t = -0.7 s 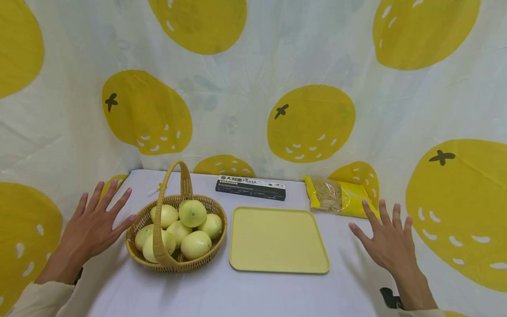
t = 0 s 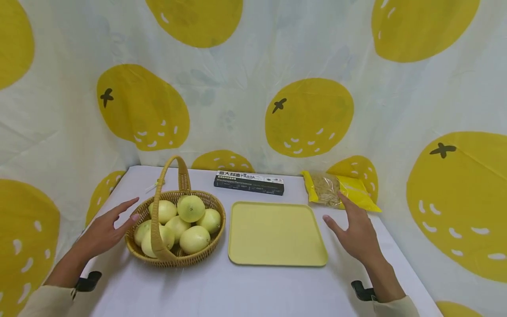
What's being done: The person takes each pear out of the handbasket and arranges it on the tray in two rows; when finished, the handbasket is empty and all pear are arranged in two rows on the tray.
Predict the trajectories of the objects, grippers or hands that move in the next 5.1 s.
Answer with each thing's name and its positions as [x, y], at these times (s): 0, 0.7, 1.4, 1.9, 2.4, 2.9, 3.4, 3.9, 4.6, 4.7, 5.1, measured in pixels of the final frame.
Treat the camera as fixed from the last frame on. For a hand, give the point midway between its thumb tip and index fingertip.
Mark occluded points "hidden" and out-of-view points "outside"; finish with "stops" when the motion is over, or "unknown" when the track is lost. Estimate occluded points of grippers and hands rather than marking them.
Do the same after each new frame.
pale yellow pear: [191, 209] [191, 209] [191, 209] [191, 209] [191, 208] [189, 208] [197, 202] [216, 193] [236, 194] [238, 194] [244, 200]
right hand: [338, 206] [293, 204] [240, 198] [207, 201] [190, 205] [186, 208] [194, 200] [215, 192] [236, 192] [238, 193] [246, 197]

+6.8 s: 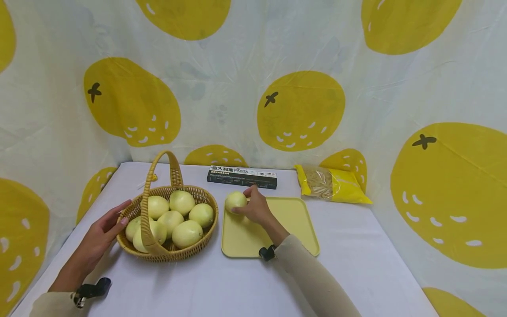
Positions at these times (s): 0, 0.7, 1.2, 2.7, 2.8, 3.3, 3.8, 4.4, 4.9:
right hand: [242, 203] [243, 202] [246, 202] [213, 200] [208, 204] [191, 222] [185, 229] [183, 235] [183, 229]

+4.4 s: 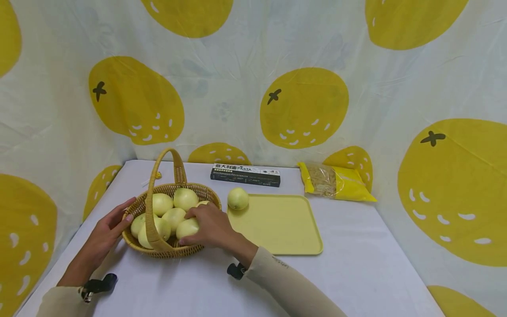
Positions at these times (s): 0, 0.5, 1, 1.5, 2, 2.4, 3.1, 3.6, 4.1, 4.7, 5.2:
pale yellow pear: [190, 231] [189, 228] [194, 219] [207, 209] [226, 198] [239, 194] [256, 192] [261, 194] [260, 200] stops
right hand: [187, 232] [187, 226] [192, 217] [206, 204] [228, 194] [242, 190] [259, 187] [265, 189] [264, 194] stops

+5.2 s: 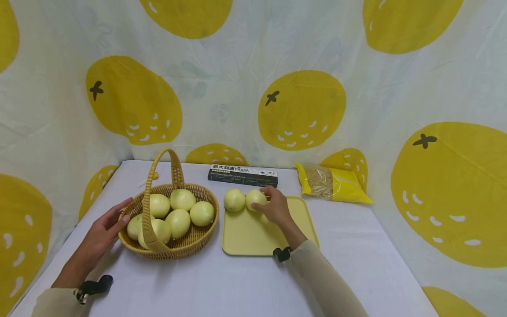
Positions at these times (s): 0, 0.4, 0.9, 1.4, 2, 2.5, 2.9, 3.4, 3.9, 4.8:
pale yellow pear: [202, 213] [202, 213] [202, 213] [202, 213] [202, 213] [202, 213] [201, 214] [201, 215] [202, 206] [221, 195]
right hand: [261, 198] [261, 197] [264, 192] [250, 186] [217, 200] [201, 209] [200, 216] [200, 215] [202, 204] [223, 193]

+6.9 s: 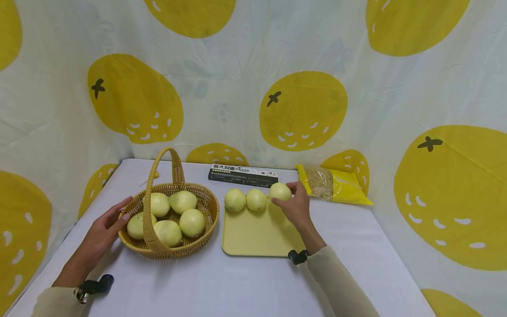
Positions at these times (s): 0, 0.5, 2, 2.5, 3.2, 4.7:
pale yellow pear: [280, 195] [279, 201] [278, 207] stops
right hand: [285, 193] [285, 199] [288, 199] [273, 189] [234, 202] [191, 221]

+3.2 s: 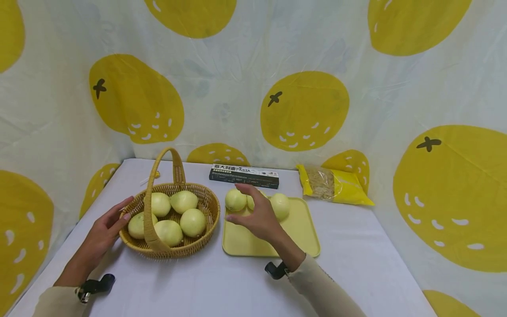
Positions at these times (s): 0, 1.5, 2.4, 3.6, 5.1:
pale yellow pear: [193, 223] [193, 223] [192, 222] [205, 204] [263, 191]
right hand: [235, 202] [192, 221] [190, 224] [205, 204] [265, 189]

